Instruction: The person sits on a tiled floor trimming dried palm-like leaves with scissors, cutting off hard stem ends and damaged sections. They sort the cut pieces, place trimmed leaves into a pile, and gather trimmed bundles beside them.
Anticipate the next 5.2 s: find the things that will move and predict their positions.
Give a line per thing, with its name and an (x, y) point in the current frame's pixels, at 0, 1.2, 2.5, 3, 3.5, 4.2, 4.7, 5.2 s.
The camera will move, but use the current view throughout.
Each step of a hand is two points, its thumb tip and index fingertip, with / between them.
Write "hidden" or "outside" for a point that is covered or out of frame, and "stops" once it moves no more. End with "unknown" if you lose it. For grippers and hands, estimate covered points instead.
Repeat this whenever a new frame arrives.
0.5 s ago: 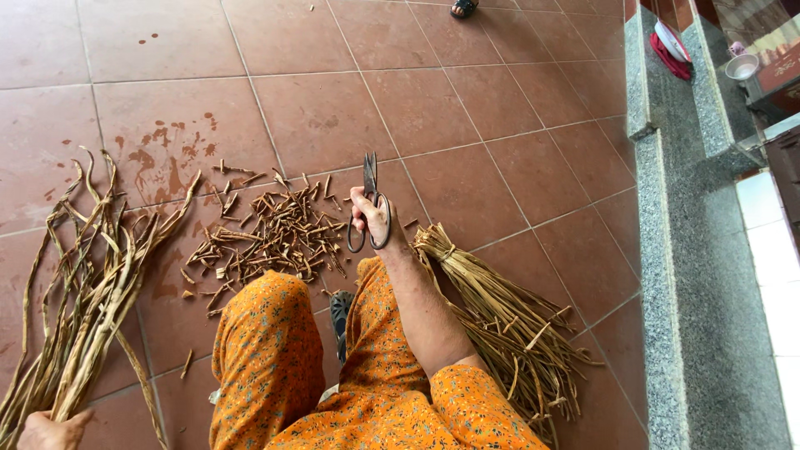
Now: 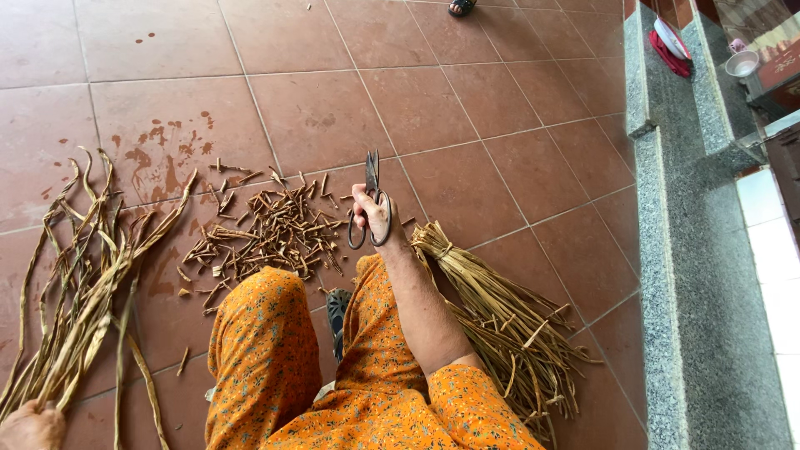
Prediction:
black metal scissors: (371, 200) (334, 194) (298, 218) (313, 250) (335, 207) (338, 208) (325, 229) (336, 240)
small bunch of long dried leaf strips: hidden (162, 241) (270, 218) (235, 223) (247, 244) (231, 254) (227, 274) (222, 293)
left hand: (65, 382)/(47, 391) (255, 178)/(256, 176) (228, 145)/(241, 152) (222, 149)/(234, 146) (274, 188)/(284, 195) (266, 202)/(271, 198) (256, 205)/(266, 212) (246, 227)/(243, 242)
right hand: (358, 190)/(355, 192) (332, 176)/(313, 180) (288, 244)/(284, 224) (294, 245)/(292, 227) (340, 189)/(315, 192) (343, 192)/(320, 198) (324, 219)/(310, 230) (338, 220)/(318, 233)

